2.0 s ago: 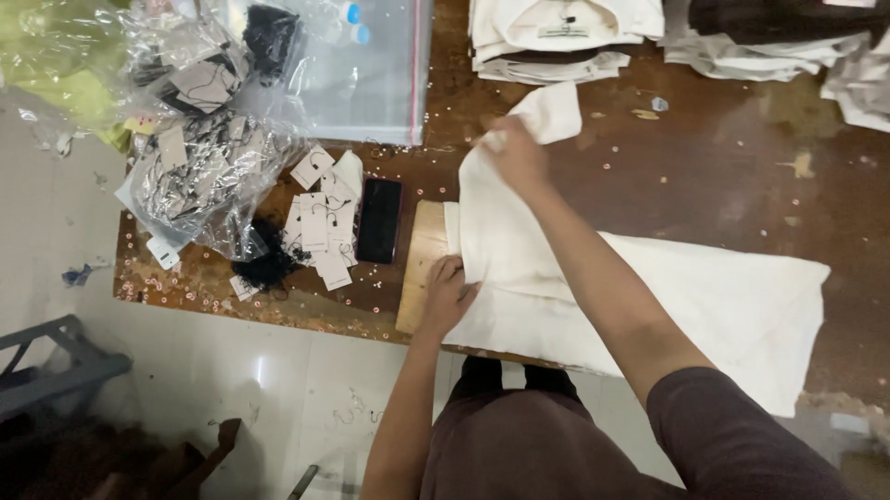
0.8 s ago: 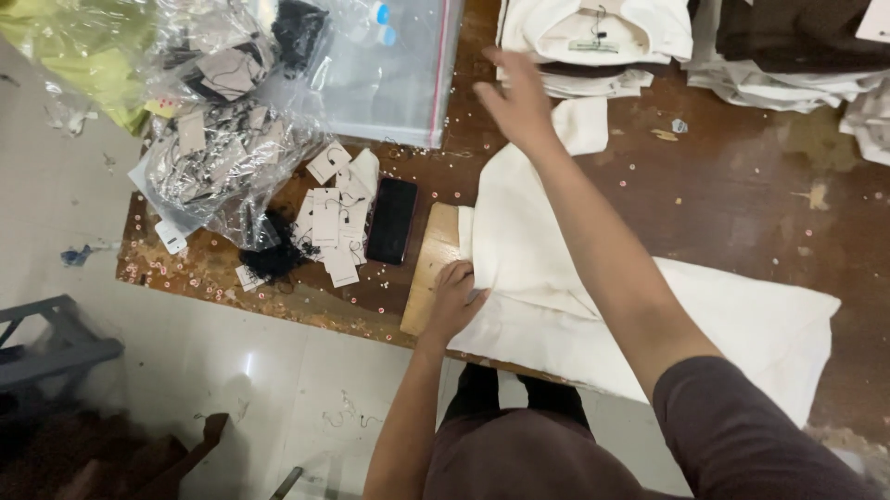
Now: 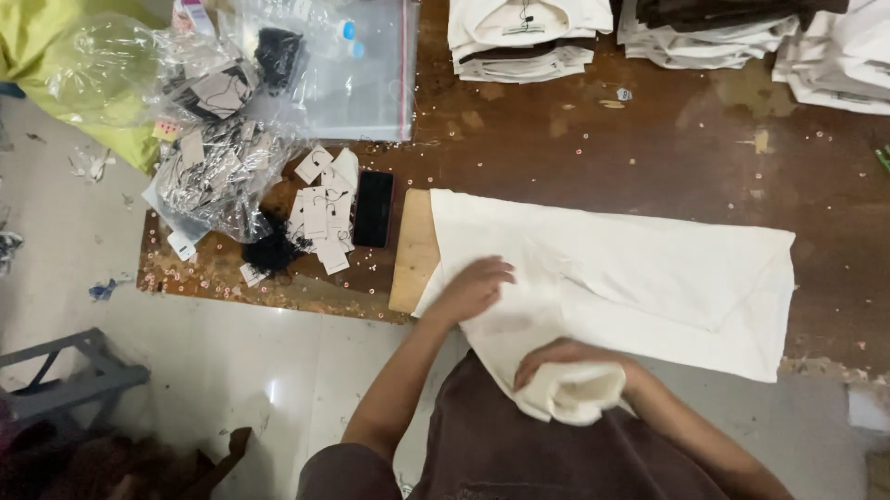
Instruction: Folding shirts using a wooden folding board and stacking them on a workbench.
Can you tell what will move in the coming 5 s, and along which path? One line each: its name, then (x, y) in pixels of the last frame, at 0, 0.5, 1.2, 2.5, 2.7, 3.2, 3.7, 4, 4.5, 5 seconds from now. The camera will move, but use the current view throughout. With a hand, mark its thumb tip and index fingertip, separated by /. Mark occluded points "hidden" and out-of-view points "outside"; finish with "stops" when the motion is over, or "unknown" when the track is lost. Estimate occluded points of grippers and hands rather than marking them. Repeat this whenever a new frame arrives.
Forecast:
white long-sleeved shirt: (605, 285) (605, 291) (597, 273) (618, 262) (610, 260) (593, 265) (575, 257) (546, 253) (482, 247) (477, 248)
left hand: (495, 285)/(505, 281) (474, 273)/(467, 257) (552, 298)/(554, 269) (756, 344)/(751, 312) (762, 343)/(762, 309) (674, 320)/(672, 321) (711, 345)/(691, 306) (633, 307)/(646, 315) (432, 298)/(446, 304) (421, 291)/(416, 301)
right hand: (551, 409)/(518, 379) (519, 234)/(551, 205) (584, 247)/(596, 222) (782, 249)/(785, 219) (767, 242)/(777, 220) (731, 261)/(712, 252) (711, 258)/(693, 259) (621, 228)/(624, 227) (423, 224)/(418, 224) (454, 191)/(460, 169)

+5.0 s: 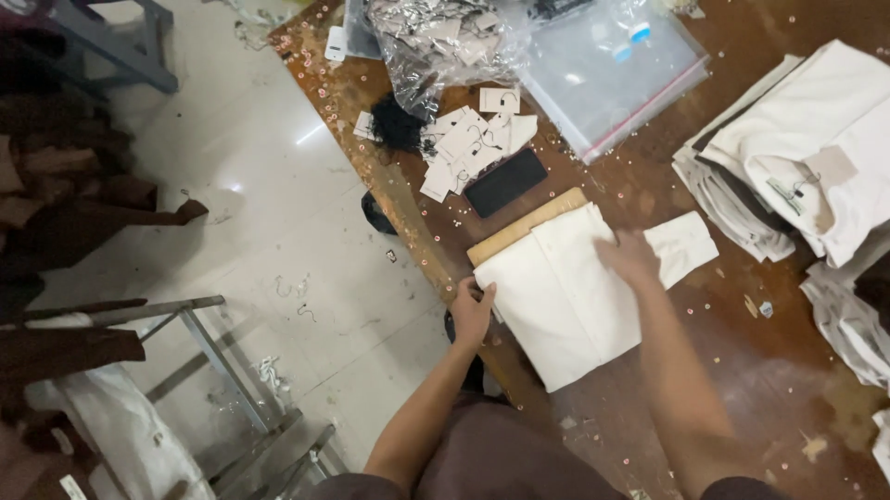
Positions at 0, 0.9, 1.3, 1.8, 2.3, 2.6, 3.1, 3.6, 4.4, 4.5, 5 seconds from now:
white long-sleeved shirt: (563, 294) (549, 272) (559, 260) (557, 254) (570, 255) (575, 274) (574, 273) (579, 282) stops
wooden folding board: (526, 226) (589, 419) (607, 387) (704, 430) (751, 439) stops
paper hang tag: hidden hidden hidden hidden hidden hidden (460, 110) (458, 134) (609, 405) (610, 408) outside
left hand: (491, 281)/(472, 279) (518, 415)/(514, 405) (539, 415)/(526, 402) (559, 409)/(549, 416) (529, 335)/(519, 324) (505, 274)/(500, 272) (474, 130)/(462, 105) (472, 138)/(466, 127) (622, 426)/(631, 411) (619, 428)/(629, 415) (594, 434)/(605, 414)
right hand: (595, 237)/(612, 225) (611, 374)/(604, 347) (602, 415)/(598, 407) outside (595, 324)/(622, 299) (539, 265)/(570, 245) (540, 218)/(569, 201) (549, 274)/(574, 253) (617, 411)/(607, 409) (627, 425)/(617, 428) (693, 493)/(698, 485)

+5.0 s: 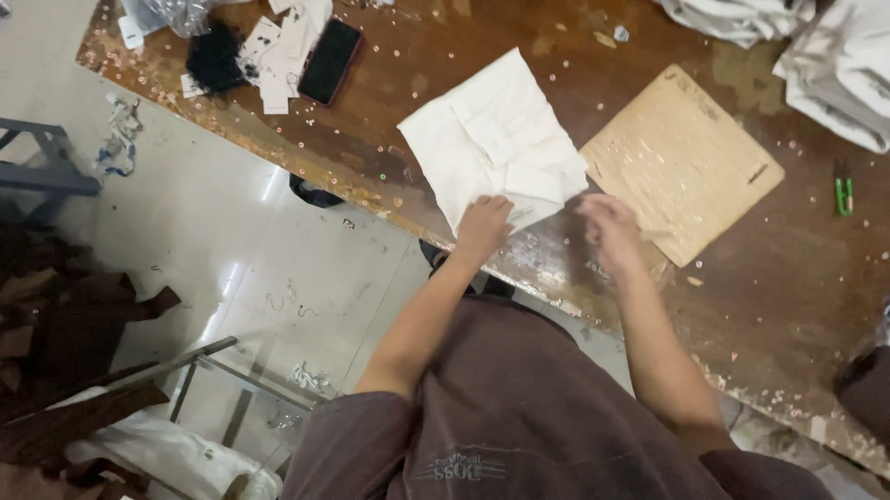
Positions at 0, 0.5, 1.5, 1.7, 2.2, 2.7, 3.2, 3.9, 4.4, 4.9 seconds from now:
white long-sleeved shirt: (492, 146) (489, 150) (497, 153) (497, 153) (497, 153) (497, 153) (497, 153) (495, 152) (505, 114) (519, 142)
paper hang tag: (612, 222) (564, 225) hidden hidden (547, 249) (533, 248) (531, 242) (512, 257) hidden hidden
left hand: (510, 230)/(511, 209) (516, 224)/(516, 219) (506, 193)/(504, 193) (507, 192)/(504, 185) (532, 235)/(539, 206) (524, 233)/(529, 200) (530, 230)/(531, 203) (507, 234)/(508, 213) (469, 172)/(478, 159) (525, 140)/(481, 132)
right hand: (589, 214)/(590, 205) (523, 230)/(520, 232) (545, 258)/(535, 240) (553, 253)/(541, 241) (554, 243)/(553, 241) (530, 232)/(531, 230) (532, 232)/(530, 228) (515, 250)/(540, 237) (510, 193)/(505, 186) (558, 151)/(575, 153)

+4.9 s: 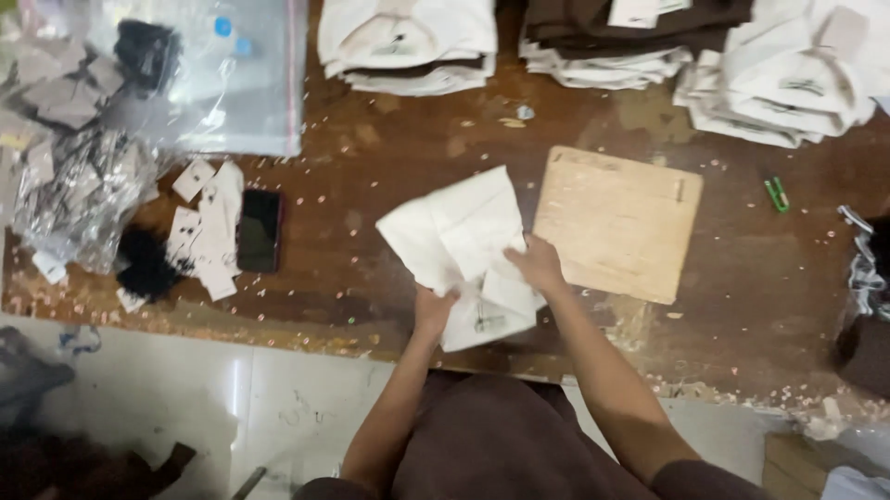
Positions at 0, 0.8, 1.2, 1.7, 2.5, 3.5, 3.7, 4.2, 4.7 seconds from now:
white long-sleeved shirt: (463, 254) outside (817, 18) stops
brown long-sleeved shirt: hidden hidden hidden hidden outside outside outside (357, 465) (668, 448)
left hand: (469, 275)/(424, 266) (863, 4)/outside (654, 241)/(653, 216) (452, 401)/(440, 386) outside outside outside outside (573, 434)/(577, 423)
right hand: (503, 249)/(519, 239) outside (772, 227)/(786, 209) (475, 361)/(463, 336) outside outside outside (510, 394)/(505, 381) unknown

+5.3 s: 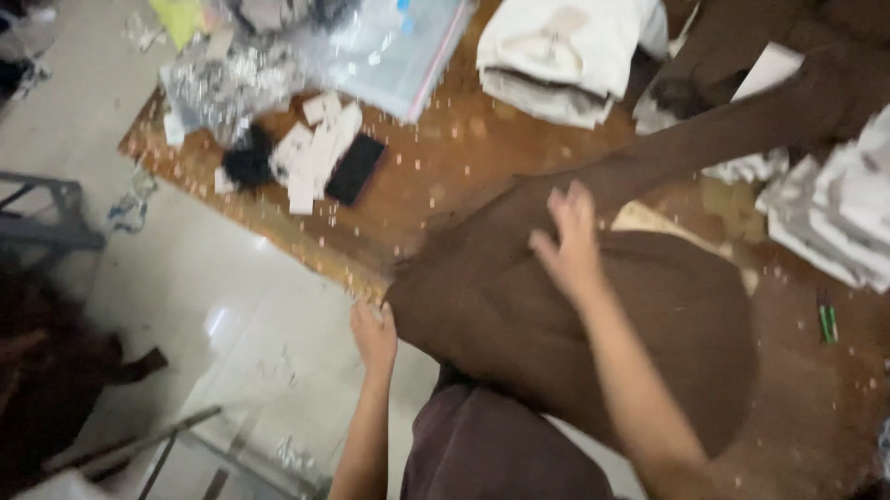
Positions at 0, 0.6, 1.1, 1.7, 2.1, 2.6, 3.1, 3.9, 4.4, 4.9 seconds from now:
brown long-sleeved shirt: (584, 312) (556, 272) (563, 268) stops
green thread snips: (826, 317) (826, 317) (826, 317) (826, 317) (826, 317) (826, 317) (826, 317) (826, 317) (826, 317) (838, 303)
left hand: (388, 300)/(374, 291) (508, 191)/(508, 167) (528, 193)/(529, 162) (570, 240)/(574, 220) (589, 224)/(591, 198) stops
right hand: (541, 236)/(557, 193) (617, 261)/(647, 257) (626, 247)/(655, 237) (624, 248)/(641, 240) (602, 208)/(608, 206) (756, 211)/(762, 207) (647, 158)/(650, 152) (673, 167)/(679, 168) (662, 159)/(663, 162) (816, 269)/(833, 264)

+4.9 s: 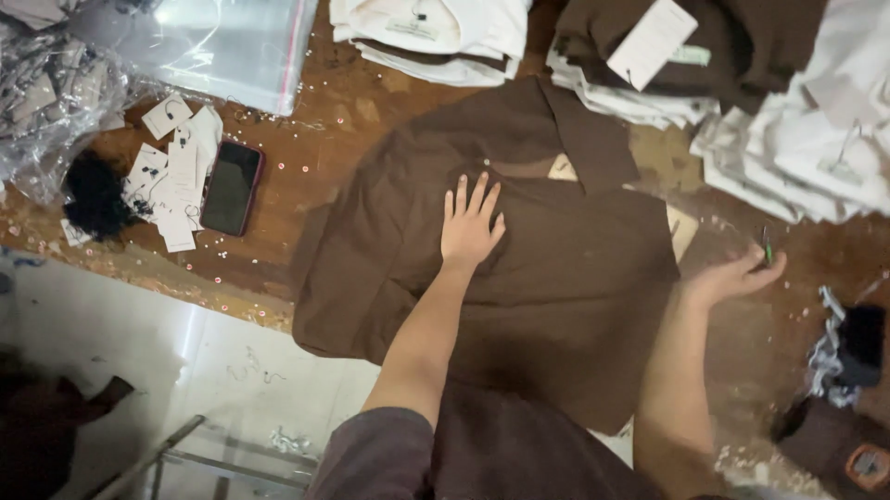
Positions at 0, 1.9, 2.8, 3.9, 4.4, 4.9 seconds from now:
wooden folding board: (680, 229) (778, 338) (341, 248) (336, 239) stops
brown long-sleeved shirt: (494, 257) (497, 273) (462, 270) (460, 335) (486, 292) (467, 265)
green thread snips: (768, 250) (751, 262) stops
left hand: (502, 217)/(498, 185) (386, 232)/(385, 200) (246, 267)/(235, 233) (265, 412)/(257, 378) (278, 313)/(266, 286) (336, 339)/(334, 316)
right hand: (737, 244)/(754, 236) (822, 435)/(830, 441) (380, 320)/(405, 310) (509, 443)/(510, 427) (500, 394)/(516, 377) (352, 402)/(362, 364)

